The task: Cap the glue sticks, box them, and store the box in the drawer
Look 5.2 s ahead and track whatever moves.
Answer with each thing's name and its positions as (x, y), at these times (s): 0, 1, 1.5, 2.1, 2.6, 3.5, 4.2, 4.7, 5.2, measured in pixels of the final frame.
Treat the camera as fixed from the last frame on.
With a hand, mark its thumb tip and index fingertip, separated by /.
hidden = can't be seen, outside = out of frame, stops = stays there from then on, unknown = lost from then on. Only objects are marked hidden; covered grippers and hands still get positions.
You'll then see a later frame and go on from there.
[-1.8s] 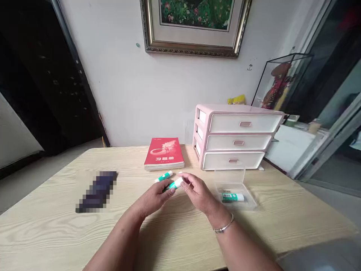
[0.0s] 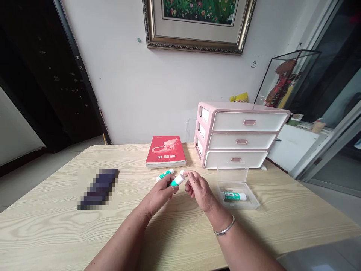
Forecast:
green and white glue stick: (178, 180) (180, 183) (229, 186) (227, 190) stops
green and white glue stick: (165, 175) (165, 175) (165, 175) (165, 175) (165, 175) (167, 174) (170, 177) stops
right hand: (191, 172)/(183, 176) (176, 189)/(175, 178) (231, 189)/(227, 186) (231, 186)/(225, 183) (219, 186)/(216, 187) (179, 174)/(181, 169) (185, 164)/(179, 165) (181, 170)/(177, 167) (178, 171)/(177, 172)

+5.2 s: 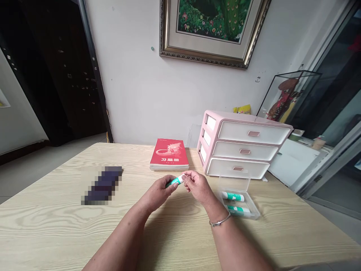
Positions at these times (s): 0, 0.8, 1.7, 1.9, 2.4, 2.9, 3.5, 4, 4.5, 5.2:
green and white glue stick: (175, 181) (176, 182) (175, 183) (166, 185) (164, 185) (197, 189) (231, 199) (234, 203) stops
small white glue stick cap: (182, 178) (180, 179) (179, 180) (175, 180) (165, 180) (194, 185) (224, 197) (225, 201) stops
left hand: (179, 184)/(178, 185) (180, 187)/(180, 188) (179, 183)/(177, 189) (170, 173)/(166, 187) (167, 174)/(166, 188) (183, 183)/(191, 189) (180, 183)/(182, 190) (179, 183)/(177, 193) (181, 188)/(175, 198) (198, 197)/(196, 193)
right hand: (183, 175)/(181, 176) (181, 174)/(180, 178) (191, 169)/(184, 171) (189, 170)/(183, 174) (174, 184)/(172, 178) (196, 192)/(195, 180) (233, 204)/(229, 199) (238, 175)/(236, 162) (243, 206)/(236, 199) (247, 224)/(234, 204)

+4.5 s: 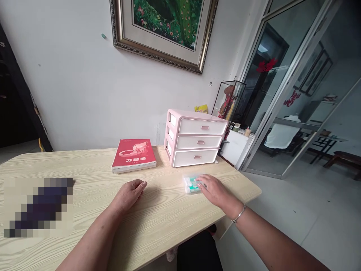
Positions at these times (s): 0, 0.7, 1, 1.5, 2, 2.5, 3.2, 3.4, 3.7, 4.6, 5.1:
green and white glue stick: (192, 180) (192, 180) (193, 180) (194, 179) (194, 179) (192, 181) (176, 177) (177, 167) hidden hidden hidden
green and white glue stick: (193, 184) (193, 184) (194, 184) (194, 184) (194, 184) (192, 185) (177, 181) (178, 171) (194, 152) hidden hidden
green and white glue stick: (194, 189) (194, 189) (195, 189) (196, 188) (195, 188) (194, 190) (180, 186) (181, 175) hidden hidden hidden
small white glue stick cap: (188, 184) (188, 184) (188, 184) (188, 184) (187, 185) (185, 186) (168, 185) (168, 175) hidden hidden hidden
clear plastic box with hinged lid: (195, 184) (198, 185) (197, 184) (196, 184) (197, 184) (195, 186) (179, 181) (179, 171) (198, 152) (203, 163) hidden
white plastic drawer with pink handle: (196, 157) (196, 157) (196, 157) (196, 157) (196, 157) (196, 157) (198, 157) (201, 162) (208, 174) (210, 173) (200, 161)
left hand: (148, 182)/(143, 193) (165, 187)/(164, 184) (194, 192)/(187, 173) (194, 193)/(186, 173) (193, 193)/(186, 173) (188, 196)/(187, 175) (177, 191)/(173, 174) (180, 180)/(174, 165) (198, 159)/(191, 146) (194, 157)/(192, 155) (139, 179)/(138, 179)
right hand: (199, 183)/(195, 180) (203, 197)/(194, 184) (203, 193)/(194, 185) (205, 193)/(200, 178) (204, 193)/(198, 177) (201, 189)/(196, 175) (198, 152)/(196, 157) (202, 158)/(200, 163) (209, 170)/(206, 174) (210, 168)/(205, 174) (199, 155)/(197, 161)

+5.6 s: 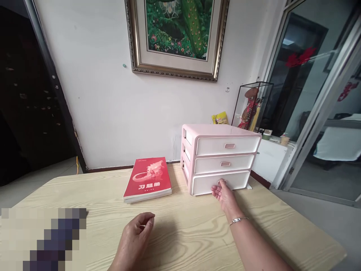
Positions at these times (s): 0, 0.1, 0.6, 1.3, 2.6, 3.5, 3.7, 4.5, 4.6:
left hand: (153, 218)/(154, 217) (155, 219)/(156, 219) (144, 217)/(147, 217) (145, 223)/(150, 223) (146, 220)/(147, 198) (104, 218)/(97, 154) (110, 210)/(103, 152) (110, 215)/(101, 152) (110, 214)/(101, 152)
right hand: (219, 178)/(217, 183) (219, 179)/(217, 183) (208, 189)/(210, 191) (160, 215)/(163, 222) (164, 215)/(164, 199) (178, 190)/(175, 149) (173, 192)/(174, 149) (179, 189)/(178, 147) (179, 188)/(177, 147)

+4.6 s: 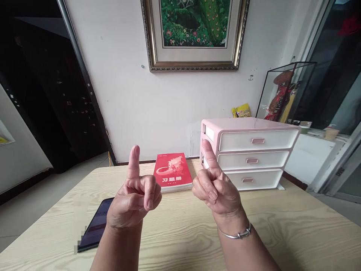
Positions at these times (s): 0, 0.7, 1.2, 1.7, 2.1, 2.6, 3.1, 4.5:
white plastic drawer with pink handle: (248, 180) (248, 180) (248, 180) (248, 180) (248, 180) (248, 180) (248, 183) (273, 210)
left hand: (149, 201)/(137, 147) (150, 199)/(139, 147) (149, 199)/(138, 147) (149, 198)/(139, 147) (151, 195)/(142, 147) (167, 202)/(168, 196) (178, 219)/(180, 214) (178, 219)/(181, 218)
right hand: (210, 182)/(203, 142) (208, 183)/(203, 142) (207, 184)/(203, 143) (205, 184)/(202, 143) (204, 183)/(200, 144) (195, 190)/(194, 188) (248, 175)/(243, 181) (262, 190)/(260, 186)

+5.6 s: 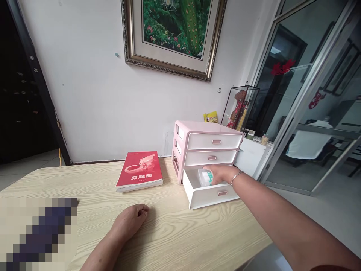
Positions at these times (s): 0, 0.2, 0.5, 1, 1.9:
green and white glue stick: hidden hidden (211, 176) (184, 245) (186, 243)
small white glue stick cap: hidden hidden (203, 177) (176, 248) (176, 249)
clear plastic box with hinged lid: (208, 177) (212, 173) (209, 177) (184, 249) (186, 246)
white plastic drawer with pink handle: (221, 193) (221, 193) (221, 193) (221, 193) (209, 176)
right hand: (215, 185)/(203, 169) (218, 182)/(206, 164) (215, 189)/(201, 165) outside/(173, 234) (201, 182)/(200, 181)

